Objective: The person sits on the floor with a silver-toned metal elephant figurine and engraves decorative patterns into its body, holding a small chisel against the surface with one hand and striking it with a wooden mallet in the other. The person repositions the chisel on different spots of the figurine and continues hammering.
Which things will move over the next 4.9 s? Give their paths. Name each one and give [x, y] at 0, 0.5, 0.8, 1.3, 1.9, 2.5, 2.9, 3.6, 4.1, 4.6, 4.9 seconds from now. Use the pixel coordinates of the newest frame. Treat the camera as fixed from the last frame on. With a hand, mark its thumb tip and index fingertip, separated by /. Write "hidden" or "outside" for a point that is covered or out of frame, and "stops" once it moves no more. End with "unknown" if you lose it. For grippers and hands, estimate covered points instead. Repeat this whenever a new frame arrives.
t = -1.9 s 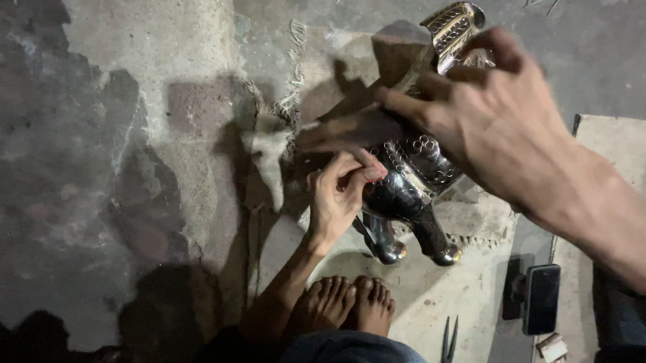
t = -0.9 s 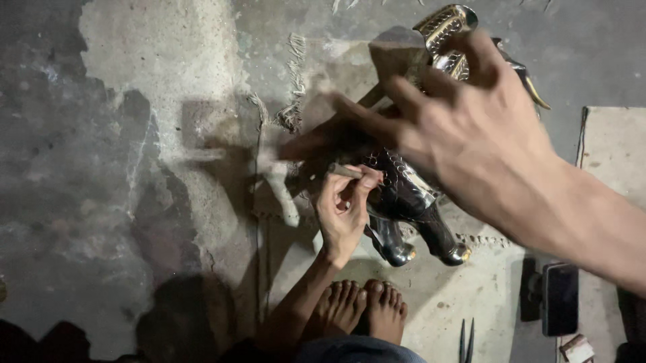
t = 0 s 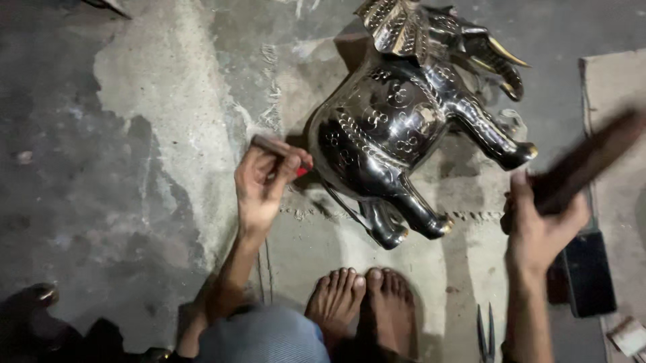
small metal chisel: [281, 151] [284, 139] [286, 138] [305, 151] [312, 155] [316, 152] [318, 149] [313, 130] [376, 138] [388, 148] [394, 153]
flat wooden mallet: [580, 166] [496, 204] [507, 208] [441, 8] [274, 109] [227, 113] [276, 117] [393, 68] [524, 155] [530, 138] [477, 148]
left hand: [294, 157]/[290, 149] [295, 144]/[290, 135] [297, 144]/[294, 133] [323, 150]/[309, 144] [329, 150]/[318, 150] [334, 153]/[325, 151] [335, 150]/[326, 148] [324, 143]/[318, 123] [367, 152]/[379, 135] [366, 154]/[391, 139] [364, 157]/[390, 150]
right hand: [517, 178]/[530, 185] [466, 194]/[469, 195] [469, 194]/[476, 196] [447, 42]/[426, 11] [299, 105]/[272, 104] [256, 82]/[237, 86] [308, 64]/[287, 72] [398, 111]/[385, 61] [479, 179]/[494, 159] [510, 143]/[522, 111] [476, 161]/[473, 135]

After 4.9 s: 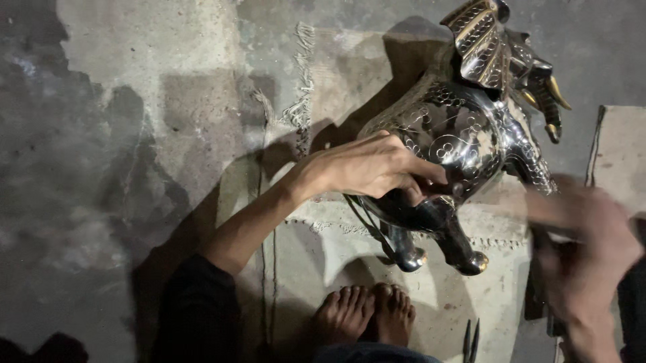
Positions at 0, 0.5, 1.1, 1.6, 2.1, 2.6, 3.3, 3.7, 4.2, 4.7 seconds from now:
small metal chisel: [444, 189] [437, 188] [427, 188] [415, 179] [399, 175] [391, 170] [363, 170] [350, 170] [340, 172] [395, 179]
flat wooden mallet: [550, 210] [504, 205] [581, 189] [523, 171] [460, 156] [500, 81] [344, 96] [362, 112] [407, 138] [533, 165]
left hand: [408, 185]/[441, 184] [409, 195]/[428, 190] [396, 190]/[423, 180] [389, 182]/[409, 189] [392, 176]/[403, 169] [386, 175]/[394, 173] [370, 180]/[373, 181] [361, 181]/[360, 173] [349, 180]/[345, 169] [406, 189]/[397, 177]
right hand: [543, 220]/[551, 197] [529, 222]/[528, 175] [543, 206]/[555, 181] [533, 194]/[550, 158] [502, 173]/[478, 131] [481, 128]/[497, 53] [432, 118]/[385, 82] [417, 103]/[390, 48] [456, 144]/[437, 108] [519, 188]/[545, 175]

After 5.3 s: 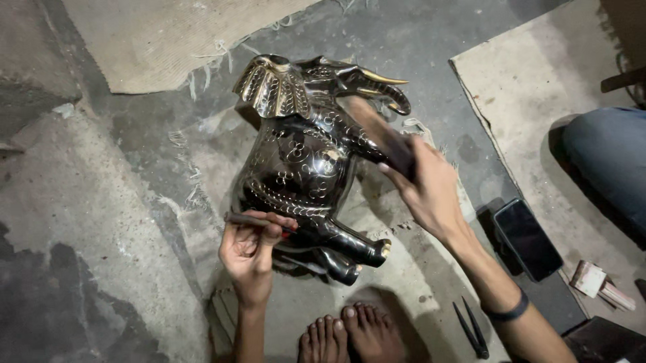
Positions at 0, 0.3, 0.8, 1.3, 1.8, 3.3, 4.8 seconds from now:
small metal chisel: [258, 223] [245, 226] [250, 222] [243, 245] [282, 290] stops
flat wooden mallet: [384, 139] [444, 204] [458, 192] [451, 189] [442, 183] [440, 177] [440, 176]
left hand: [275, 224]/[268, 218] [260, 227]/[253, 220] [266, 224]/[260, 217] [255, 244]/[256, 239] [273, 312]/[261, 300] [280, 330]/[265, 322] [281, 332]/[265, 326]
right hand: [383, 168]/[404, 145] [410, 198]/[427, 195] [418, 192]/[431, 186] [412, 191]/[426, 184] [406, 186]/[418, 177] stops

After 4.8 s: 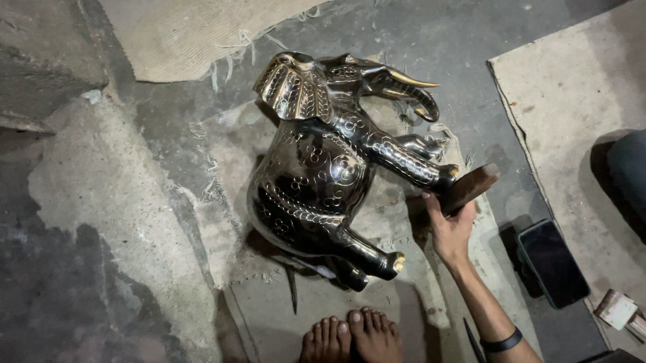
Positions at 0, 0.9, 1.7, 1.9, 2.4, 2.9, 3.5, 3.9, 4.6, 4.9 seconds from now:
small metal chisel: [293, 288] [295, 275] [260, 217] [263, 227] [254, 210] [281, 204] [351, 213] [353, 214] [359, 221] [355, 220]
flat wooden mallet: [465, 190] [467, 185] [451, 198] [452, 198] [457, 204] [459, 211] [483, 189] [454, 188] [472, 191] [470, 192]
left hand: [288, 327]/[273, 319] [303, 286]/[287, 274] [273, 233]/[266, 202] [275, 237]/[270, 211] [264, 217]/[255, 196] [298, 213]/[295, 193] [330, 213]/[356, 201] [341, 225]/[359, 204] [337, 226]/[363, 211] [342, 230]/[363, 213]
right hand: [429, 194]/[437, 184] [430, 193]/[439, 182] [421, 201]/[431, 197] [421, 201]/[431, 197] [425, 204]/[438, 199] [424, 210]/[434, 207] [441, 214]/[451, 204] [418, 221]/[427, 205] [421, 220]/[450, 183] [427, 208]/[476, 162]

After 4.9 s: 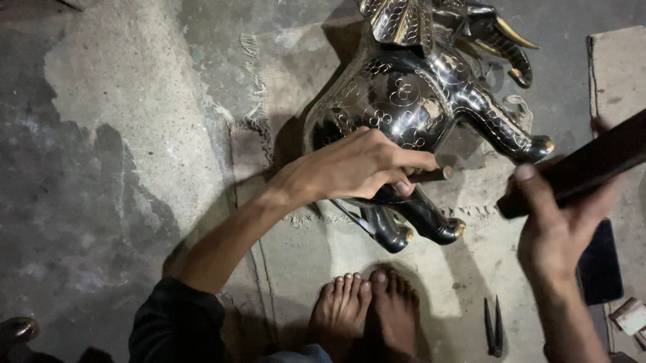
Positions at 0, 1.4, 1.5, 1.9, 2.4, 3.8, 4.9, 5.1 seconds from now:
small metal chisel: [428, 176] [379, 164] [370, 164] [363, 169] [366, 168] [426, 166] [428, 176] [426, 175]
flat wooden mallet: [580, 166] [505, 78] [461, 94] [428, 121] [383, 134] [536, 203] [518, 189] [500, 187]
left hand: [408, 185]/[436, 170] [378, 172]/[385, 166] [375, 173]/[381, 166] [372, 175]/[369, 168] [377, 178]/[372, 171] [414, 188]/[435, 155] [399, 173]/[437, 168] [403, 180]/[432, 165]
right hand: [517, 177]/[597, 135] [487, 145]/[518, 71] [494, 149]/[476, 108] [490, 136]/[432, 88] [437, 142]/[379, 87] [498, 213]/[498, 204] [516, 197]/[530, 164] [508, 197]/[535, 165]

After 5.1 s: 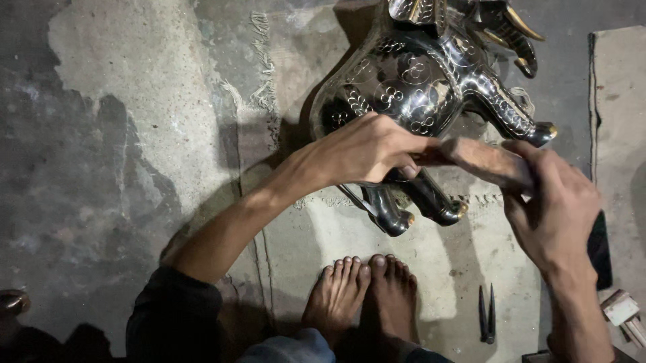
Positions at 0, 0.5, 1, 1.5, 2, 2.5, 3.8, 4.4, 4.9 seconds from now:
small metal chisel: [431, 158] [418, 150] [409, 146] [398, 139] [378, 149] [369, 155] [354, 159] [352, 161] hidden
flat wooden mallet: [505, 168] [487, 141] [472, 133] [457, 79] [466, 54] [372, 131] [312, 141] [291, 151] [529, 142]
left hand: [409, 163]/[438, 149] [404, 149]/[426, 142] [402, 151]/[413, 132] [395, 150]/[404, 140] [381, 148]/[385, 147] [376, 152]/[384, 151] [382, 152]/[368, 149] [378, 153]/[364, 147] outside
right hand: [512, 179]/[540, 147] [505, 165]/[518, 120] [493, 153]/[495, 104] [490, 124]/[476, 77] [490, 92]/[488, 18] [435, 116]/[377, 76] [431, 150]/[323, 104] [408, 150]/[320, 116] [527, 167]/[543, 133]

